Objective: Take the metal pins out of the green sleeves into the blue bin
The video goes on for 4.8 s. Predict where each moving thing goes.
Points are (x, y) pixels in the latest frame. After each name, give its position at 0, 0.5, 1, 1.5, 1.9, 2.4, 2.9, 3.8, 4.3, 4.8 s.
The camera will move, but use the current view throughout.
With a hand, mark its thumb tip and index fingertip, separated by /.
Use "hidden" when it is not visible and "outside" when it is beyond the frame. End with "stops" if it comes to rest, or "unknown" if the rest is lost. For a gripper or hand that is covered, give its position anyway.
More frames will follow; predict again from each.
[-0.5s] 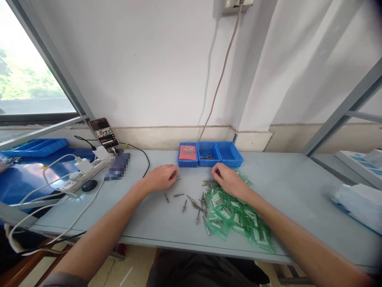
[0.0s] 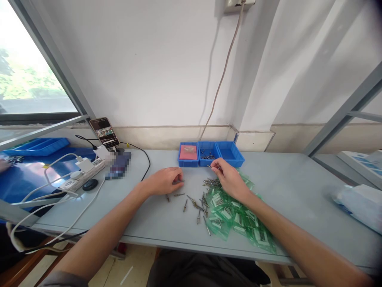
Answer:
small metal pin: (210, 167) (209, 166) (211, 159) (210, 160) (210, 160) (212, 160) (212, 161) (214, 158) (208, 166) (208, 165)
small metal pin: (183, 180) (183, 177) (183, 173) (183, 170) (183, 171) (184, 169) (184, 172) (183, 171) hidden hidden
left hand: (182, 183)/(180, 181) (183, 176)/(184, 178) (177, 173)/(178, 176) (179, 170)/(183, 171) (180, 171)/(182, 172) (181, 171)/(184, 170) (183, 171)/(183, 173) (183, 171)/(181, 173) (185, 174)/(183, 176) (185, 174)/(185, 176)

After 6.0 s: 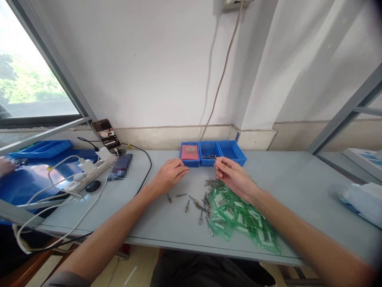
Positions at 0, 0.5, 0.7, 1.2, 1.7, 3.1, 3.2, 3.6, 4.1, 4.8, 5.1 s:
left hand: (187, 171)/(188, 171) (187, 174)/(188, 174) (186, 173)/(188, 173) (185, 173)/(187, 174) (183, 171)/(185, 171) (180, 171)/(179, 173) (179, 171)/(180, 173) (180, 170)/(180, 174) (183, 168)/(182, 174) stops

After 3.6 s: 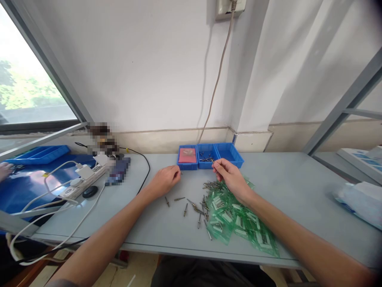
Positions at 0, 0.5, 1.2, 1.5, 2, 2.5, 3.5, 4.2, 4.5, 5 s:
small metal pin: (213, 162) (212, 162) (214, 162) (212, 163) (211, 163) (206, 168) (209, 166) (207, 168) (207, 167) (211, 163)
right hand: (215, 163)/(215, 168) (214, 163)/(215, 169) (214, 162)/(217, 166) (216, 163)/(213, 166) (213, 165)/(212, 167) (208, 169)/(210, 171) (209, 167)/(212, 170) (208, 169)/(209, 172) (209, 167)/(206, 173) (210, 166)/(214, 169)

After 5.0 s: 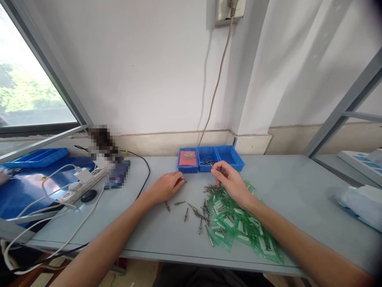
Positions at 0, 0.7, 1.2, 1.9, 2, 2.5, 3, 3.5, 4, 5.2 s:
small metal pin: (212, 167) (209, 172) (209, 172) (212, 166) (212, 166) (212, 169) (207, 177) (210, 166) stops
right hand: (211, 169)/(215, 172) (209, 174)/(214, 176) (210, 174)/(214, 176) (215, 168)/(212, 172) (215, 168)/(212, 172) (213, 169)/(213, 172) (210, 176)/(210, 179) (212, 170)/(214, 176) stops

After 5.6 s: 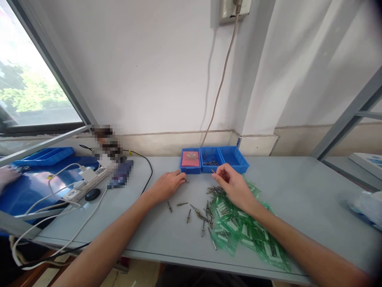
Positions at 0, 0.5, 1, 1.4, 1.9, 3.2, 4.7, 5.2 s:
small metal pin: (213, 172) (211, 177) (210, 178) (211, 176) (212, 171) (222, 165) (204, 193) (203, 190)
small metal pin: (187, 181) (188, 181) (185, 178) (185, 178) (185, 178) (192, 184) (200, 192) (200, 190)
left hand: (184, 179)/(184, 182) (184, 179)/(184, 182) (183, 178)/(183, 181) (182, 177)/(182, 181) (182, 178)/(182, 182) (189, 183)/(188, 188) (198, 191)/(198, 196) (200, 193)/(198, 197)
right hand: (213, 173)/(218, 177) (214, 177)/(217, 180) (212, 178)/(217, 181) (213, 177)/(214, 180) (214, 171)/(211, 177) (223, 163)/(224, 165) (204, 194)/(207, 202) (205, 191)/(203, 192)

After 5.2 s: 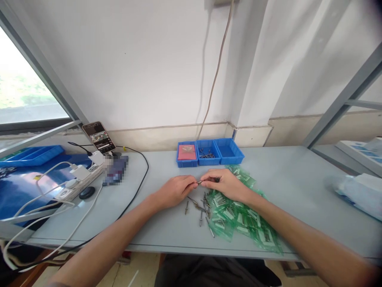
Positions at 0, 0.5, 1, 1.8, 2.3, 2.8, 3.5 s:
small metal pin: (201, 183) (203, 174) (212, 163) (216, 159) (213, 158) (212, 160) (206, 169)
small metal pin: (197, 183) (195, 180) (191, 178) (187, 173) stops
left hand: (197, 185)/(195, 190) (193, 182)/(193, 186) (190, 180)/(190, 181) (184, 178)/(187, 175) (185, 179)/(190, 175) stops
right hand: (202, 183)/(200, 184) (207, 172)/(207, 175) (217, 161)/(220, 165) (216, 157)/(218, 163) (215, 159)/(214, 159) (211, 163)/(213, 161) (208, 169)/(209, 176)

